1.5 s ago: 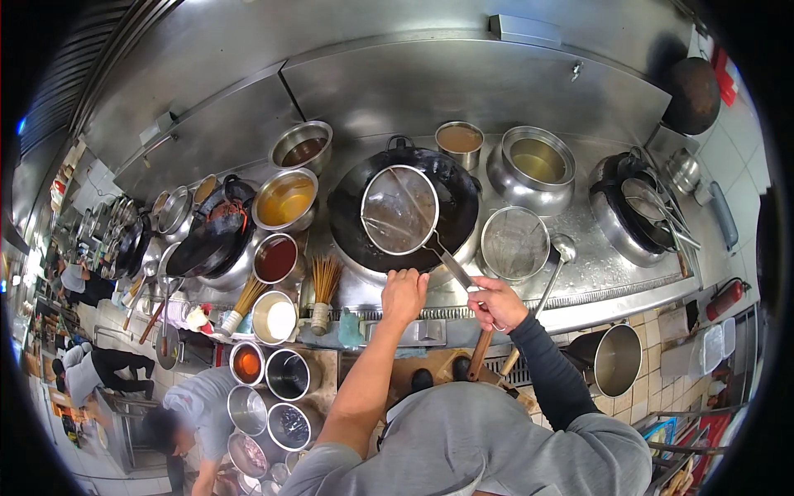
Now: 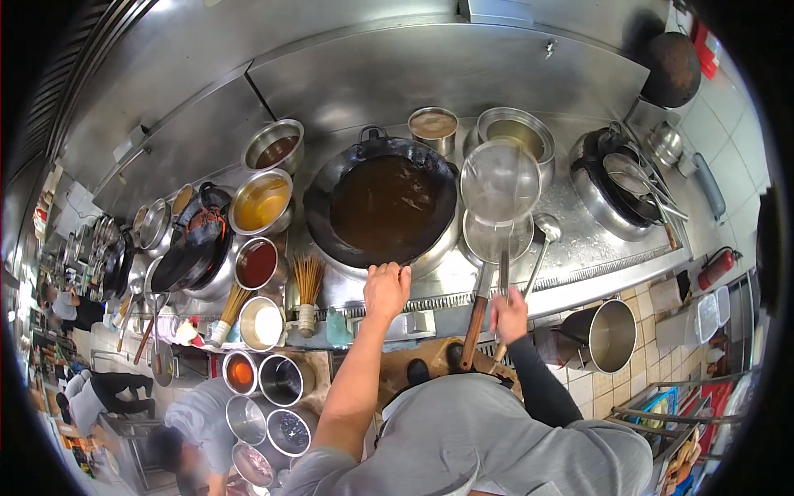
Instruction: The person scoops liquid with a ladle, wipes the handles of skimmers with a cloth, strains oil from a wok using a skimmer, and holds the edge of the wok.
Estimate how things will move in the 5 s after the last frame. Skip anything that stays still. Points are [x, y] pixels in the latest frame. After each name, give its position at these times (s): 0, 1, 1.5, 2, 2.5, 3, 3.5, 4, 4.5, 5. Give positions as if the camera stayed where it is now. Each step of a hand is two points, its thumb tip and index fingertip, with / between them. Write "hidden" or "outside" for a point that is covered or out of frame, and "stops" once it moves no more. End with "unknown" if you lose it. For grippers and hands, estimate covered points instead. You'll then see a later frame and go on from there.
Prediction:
round wire mesh skimmer with metal handle: [500, 184] [496, 231] stops
left hand: [406, 269]/[396, 277] [555, 446]/[565, 401] [407, 284]/[399, 267] [412, 265]/[399, 276] [409, 266]/[397, 278] [411, 265]/[400, 278] [407, 266]/[398, 278] [410, 269]/[397, 277] stops
right hand: [496, 295]/[497, 290] [520, 385]/[521, 388] [514, 402]/[514, 403] [515, 390]/[513, 391] [515, 394]/[513, 394] [520, 388]/[518, 387] [524, 390]/[521, 389] [517, 390]/[515, 390] stops

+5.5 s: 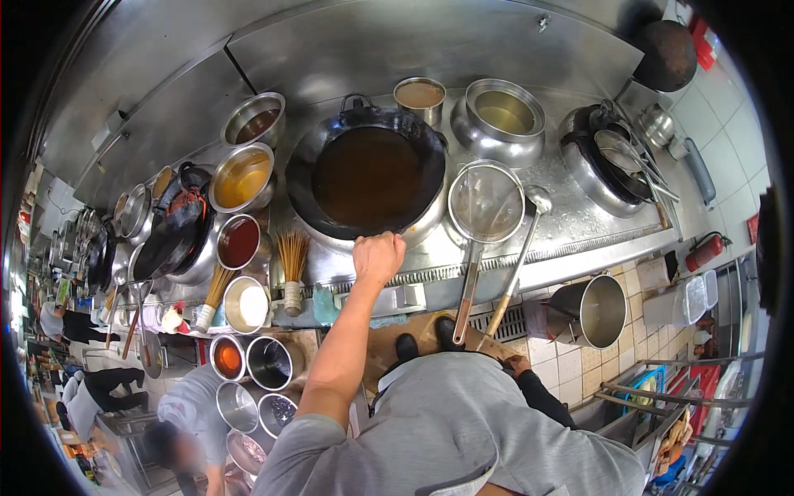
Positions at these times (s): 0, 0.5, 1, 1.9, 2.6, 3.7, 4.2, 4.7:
right hand: [505, 365]/[501, 363] [506, 368]/[502, 364] [507, 362]/[503, 363] [504, 358]/[500, 359] [539, 295]/[537, 312] [684, 455]/[661, 447] [654, 483]/[651, 464] [675, 461]/[657, 444]

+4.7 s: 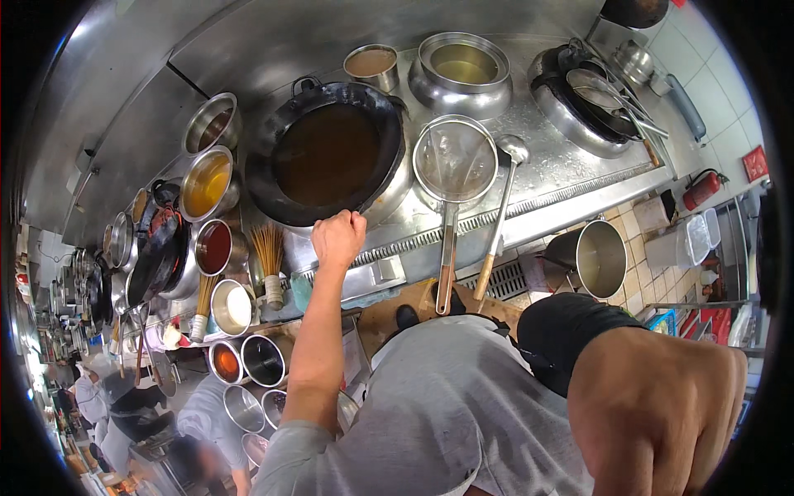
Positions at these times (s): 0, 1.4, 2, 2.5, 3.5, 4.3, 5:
right hand: [669, 480]/[650, 452] [520, 321]/[521, 326] [503, 315]/[507, 320] [494, 311]/[500, 313] stops

